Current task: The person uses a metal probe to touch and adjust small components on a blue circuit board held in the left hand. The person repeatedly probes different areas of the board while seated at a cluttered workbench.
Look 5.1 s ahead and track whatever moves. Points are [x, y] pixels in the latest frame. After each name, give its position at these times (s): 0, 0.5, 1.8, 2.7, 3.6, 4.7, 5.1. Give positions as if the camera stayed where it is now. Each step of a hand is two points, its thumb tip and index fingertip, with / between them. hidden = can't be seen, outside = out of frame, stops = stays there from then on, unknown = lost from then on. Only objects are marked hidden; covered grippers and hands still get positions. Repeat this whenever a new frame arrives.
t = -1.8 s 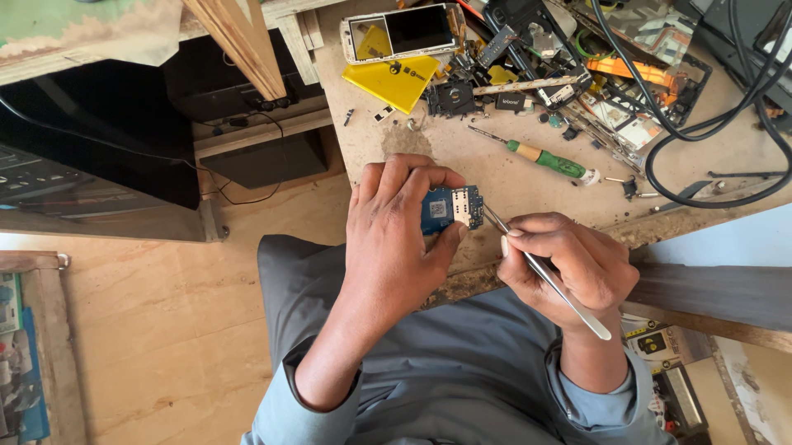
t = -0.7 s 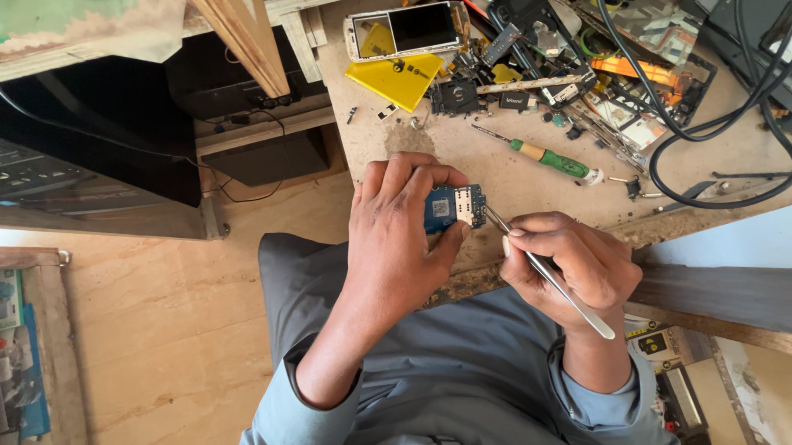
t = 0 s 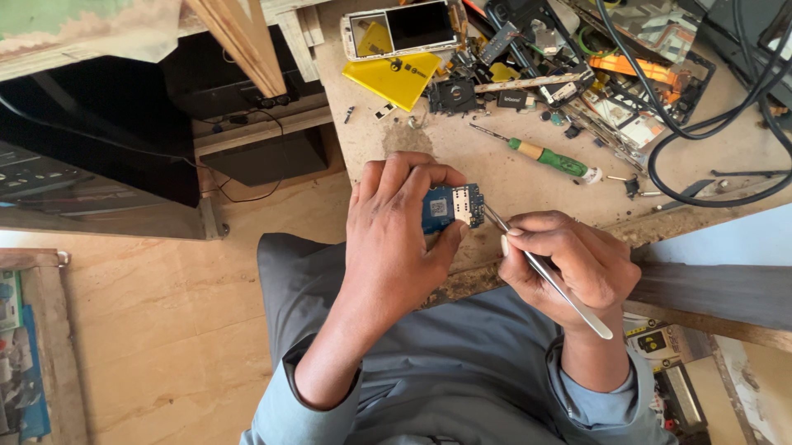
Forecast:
blue circuit board: [449, 208] [450, 209] [450, 209] [449, 209] [440, 193] [478, 204] [473, 201]
metal tweezers: [548, 272] [549, 273] [549, 273] [582, 268] [606, 226] [575, 204] [595, 211]
left hand: [456, 231]/[453, 182] [457, 232]/[454, 182] [456, 232]/[453, 183] [456, 232]/[453, 183] [454, 214]/[443, 156] [494, 217]/[496, 180] [488, 211]/[488, 175]
right hand: [507, 226]/[525, 235] [507, 226]/[525, 236] [506, 227]/[526, 236] [549, 245]/[600, 217] [576, 209]/[565, 192] [531, 188]/[527, 194] [552, 183]/[545, 199]

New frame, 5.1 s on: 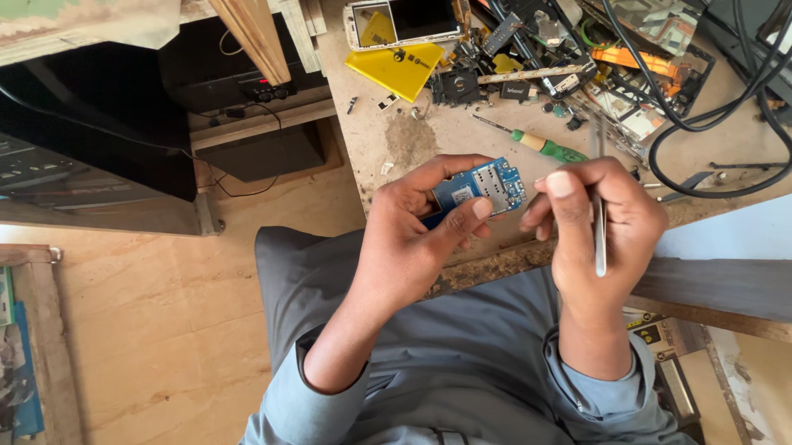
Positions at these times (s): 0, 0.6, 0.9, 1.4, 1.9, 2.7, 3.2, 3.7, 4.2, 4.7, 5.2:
metal tweezers: [599, 201] [593, 198] [596, 198] [609, 193] [612, 233] [589, 253] [574, 262] [571, 266] stops
left hand: [492, 201]/[492, 167] [491, 206]/[494, 170] [492, 204]/[495, 169] [482, 211]/[488, 185] [479, 200]/[489, 182] [487, 204]/[497, 185] stops
right hand: [556, 174]/[548, 190] [532, 195]/[539, 197] [551, 190]/[548, 196] [612, 203]/[600, 161] [571, 215]/[576, 201] [548, 217]/[553, 202] [532, 208]/[543, 206] [533, 209]/[547, 214] [536, 205]/[548, 210] [530, 213]/[547, 212] [526, 211]/[542, 212]

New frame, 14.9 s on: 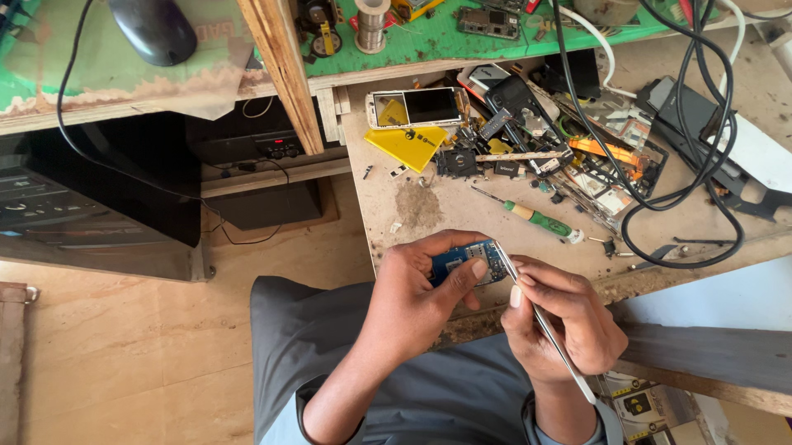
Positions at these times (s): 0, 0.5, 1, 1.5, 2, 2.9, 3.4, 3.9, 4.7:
metal tweezers: [543, 321] [544, 321] [543, 322] [542, 320] [542, 322] [541, 321] [542, 321] [545, 321] [567, 318]
right hand: [517, 276]/[530, 279] [517, 273]/[532, 278] [515, 276]/[528, 279] [514, 272]/[527, 279] [514, 276]/[526, 281] [515, 275]/[528, 278] [516, 273]/[529, 280] [524, 286]/[528, 270] [553, 298]/[572, 271]

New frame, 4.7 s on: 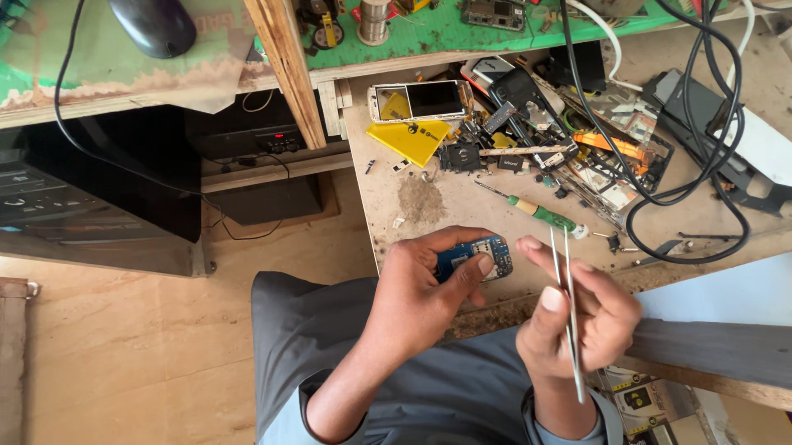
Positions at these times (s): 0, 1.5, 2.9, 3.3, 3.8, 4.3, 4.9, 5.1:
metal tweezers: [570, 314] [545, 321] stops
right hand: [557, 294]/[576, 267] [512, 265]/[524, 266] stops

